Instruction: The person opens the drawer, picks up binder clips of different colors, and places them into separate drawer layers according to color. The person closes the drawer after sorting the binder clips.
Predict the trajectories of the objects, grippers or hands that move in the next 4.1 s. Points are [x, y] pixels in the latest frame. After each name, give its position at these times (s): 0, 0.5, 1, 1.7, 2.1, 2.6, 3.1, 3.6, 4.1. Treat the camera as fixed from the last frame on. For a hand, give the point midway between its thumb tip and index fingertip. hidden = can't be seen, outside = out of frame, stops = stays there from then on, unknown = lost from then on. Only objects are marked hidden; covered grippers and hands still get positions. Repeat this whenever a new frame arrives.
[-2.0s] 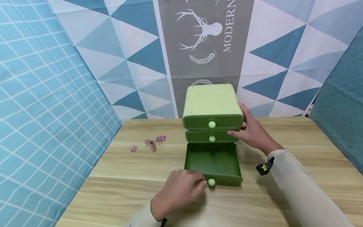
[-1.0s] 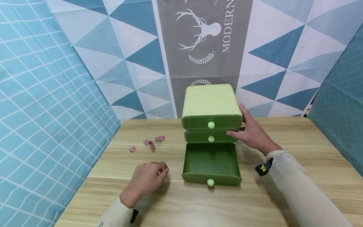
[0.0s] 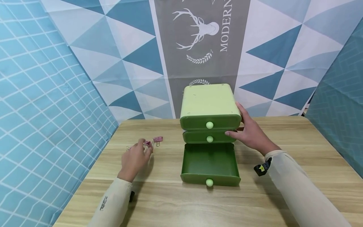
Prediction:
large pink binder clip: [150, 146] [150, 146] [150, 147] [151, 149] [155, 148] [165, 148] [179, 154] [190, 160] [199, 164]
left hand: [143, 146] [146, 146] [145, 147] [144, 147] [148, 147] [157, 146] [171, 153] [184, 158] [195, 161]

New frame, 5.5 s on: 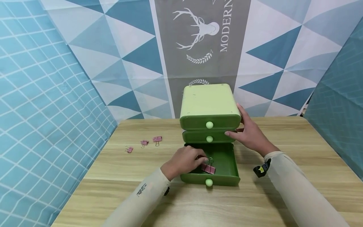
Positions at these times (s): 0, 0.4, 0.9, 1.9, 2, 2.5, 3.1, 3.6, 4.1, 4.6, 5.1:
medium pink binder clip: [158, 139] [158, 139] [158, 139] [159, 139] [158, 139] [158, 139] [160, 138] [166, 138] [173, 141] [180, 145] [190, 148]
left hand: [204, 161] [193, 157] [170, 149] [152, 139] [151, 140] [148, 139] [151, 138] [158, 136] [164, 139] [172, 142] [182, 145]

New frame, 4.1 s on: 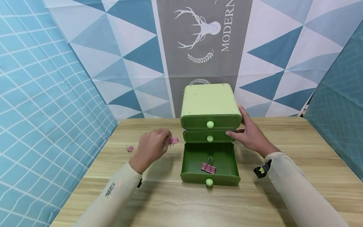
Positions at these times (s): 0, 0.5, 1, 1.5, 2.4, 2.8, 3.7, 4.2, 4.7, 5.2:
medium pink binder clip: [174, 141] [181, 144] [190, 148] [202, 151] [201, 159] stops
left hand: [165, 138] [172, 142] [182, 144] [195, 148] [196, 155] [187, 149] [146, 142] [140, 142] stops

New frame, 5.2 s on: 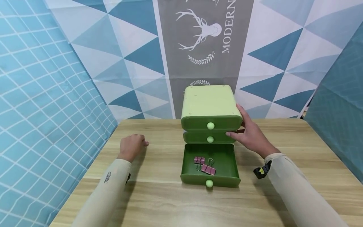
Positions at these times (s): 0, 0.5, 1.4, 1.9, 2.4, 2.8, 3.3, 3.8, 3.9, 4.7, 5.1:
small pink binder clip: [146, 143] [149, 142] [174, 142] [190, 146] [204, 152] [208, 156] [208, 158] stops
left hand: [141, 144] [143, 143] [165, 142] [182, 147] [198, 151] [201, 154] [201, 156] [194, 154] [193, 153] [169, 144] [145, 143]

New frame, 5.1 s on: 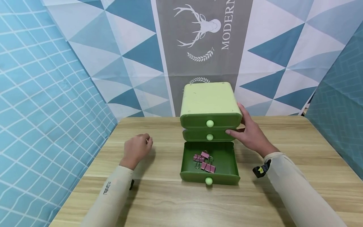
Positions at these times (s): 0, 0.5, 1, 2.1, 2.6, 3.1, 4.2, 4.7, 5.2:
tiny pink binder clip: hidden hidden hidden [131, 149] [133, 149] [141, 145] [179, 146] [197, 153] [202, 155]
left hand: [145, 141] [127, 140] [122, 146] [121, 150] [125, 149] [135, 145] [174, 147] [194, 152] [198, 154]

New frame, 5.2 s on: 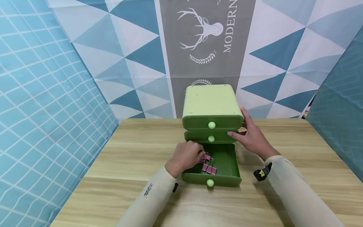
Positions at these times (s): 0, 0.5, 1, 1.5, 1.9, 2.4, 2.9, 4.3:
green plastic drawer with round knob: [212, 165] [212, 165] [212, 165] [212, 165] [212, 165] [212, 164] [212, 161] [212, 151]
left hand: [200, 155] [207, 158] [210, 170] [208, 182] [211, 191] [212, 188] [212, 182] [212, 161]

